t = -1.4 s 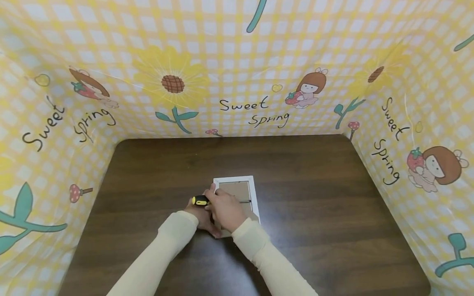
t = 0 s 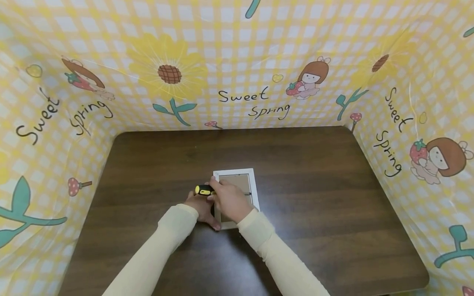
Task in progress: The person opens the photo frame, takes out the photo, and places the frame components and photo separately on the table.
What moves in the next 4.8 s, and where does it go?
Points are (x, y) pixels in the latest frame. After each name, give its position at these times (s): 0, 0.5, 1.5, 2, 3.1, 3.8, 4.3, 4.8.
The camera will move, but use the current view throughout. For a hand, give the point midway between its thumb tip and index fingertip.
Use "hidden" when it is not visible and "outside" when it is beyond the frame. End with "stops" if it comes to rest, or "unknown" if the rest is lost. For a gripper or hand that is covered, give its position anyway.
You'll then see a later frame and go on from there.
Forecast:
black and yellow screwdriver: (211, 192) (222, 188) (236, 181) (243, 179) (251, 177) (253, 178) (257, 178) (256, 180)
right hand: (201, 186) (209, 188) (224, 180) (231, 178) (242, 177) (245, 177) stops

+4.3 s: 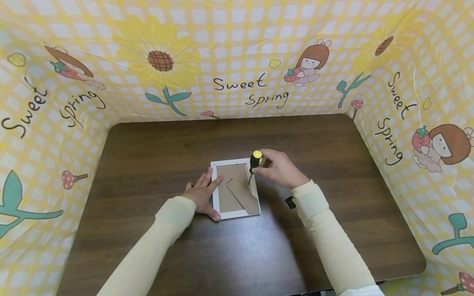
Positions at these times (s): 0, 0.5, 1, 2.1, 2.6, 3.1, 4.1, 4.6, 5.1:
white photo frame: (235, 188) (236, 188) (235, 188) (235, 188) (235, 188) (235, 188) (236, 184) (237, 182) (238, 178)
black and yellow screwdriver: (253, 169) (253, 171) (283, 159) (326, 171) (326, 171) (330, 179) stops
right hand: (246, 167) (244, 168) (272, 155) (316, 164) (315, 165) (291, 164) (245, 186) (247, 193) (248, 191)

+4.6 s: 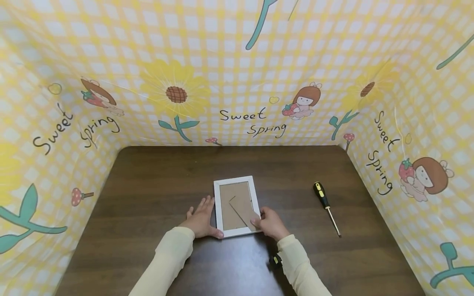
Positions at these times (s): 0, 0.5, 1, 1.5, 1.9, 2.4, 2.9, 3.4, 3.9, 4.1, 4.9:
white photo frame: (237, 206) (238, 202) (238, 202) (237, 201) (237, 201) (236, 200) (236, 199) (235, 198) stops
left hand: (212, 214) (213, 223) (213, 225) (212, 225) (211, 226) (211, 226) (211, 225) (212, 216) (212, 214) stops
right hand: (246, 217) (247, 216) (247, 216) (246, 215) (246, 215) (245, 213) (245, 212) (243, 212) (243, 210) stops

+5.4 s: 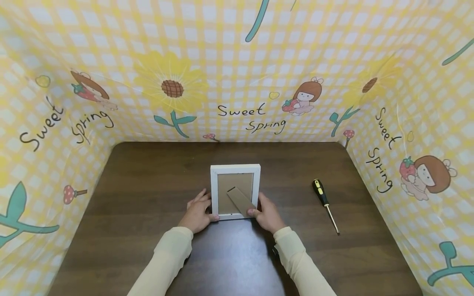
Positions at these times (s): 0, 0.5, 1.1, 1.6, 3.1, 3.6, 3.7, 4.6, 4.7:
left hand: (211, 208) (210, 206) (210, 206) (210, 207) (212, 204) (219, 210) (219, 209) (230, 229) (231, 229)
right hand: (242, 203) (241, 201) (241, 204) (241, 205) (235, 224) stops

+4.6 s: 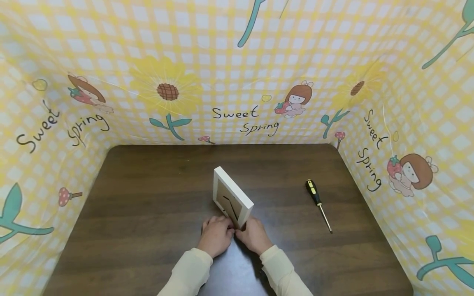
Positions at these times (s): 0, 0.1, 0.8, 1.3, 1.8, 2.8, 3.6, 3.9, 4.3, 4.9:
white photo frame: (232, 199) (232, 199) (235, 197) (238, 195) stops
left hand: (225, 229) (226, 229) (227, 229) (225, 229) (225, 228) (225, 228) (226, 228) (226, 227) (222, 225) (216, 220)
right hand: (230, 223) (231, 223) (232, 221) (229, 225) (230, 226) (239, 190) (238, 189) (239, 190) (242, 190) (243, 192)

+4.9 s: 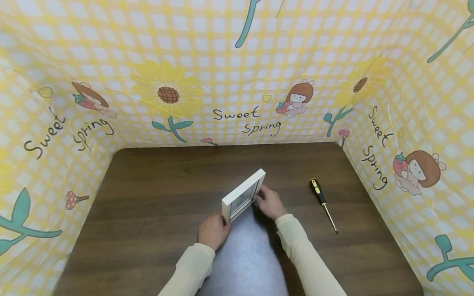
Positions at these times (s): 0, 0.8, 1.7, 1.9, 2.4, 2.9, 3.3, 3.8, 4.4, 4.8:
white photo frame: (243, 197) (240, 198) (236, 203) (236, 202) (236, 200) (239, 200) (248, 201) (253, 210) stops
left hand: (219, 221) (217, 217) (213, 214) (212, 215) (212, 213) (215, 221) (225, 228) (231, 231) (232, 228) (231, 215)
right hand: (246, 193) (245, 202) (241, 213) (241, 212) (241, 211) (244, 215) (257, 210) (264, 215) stops

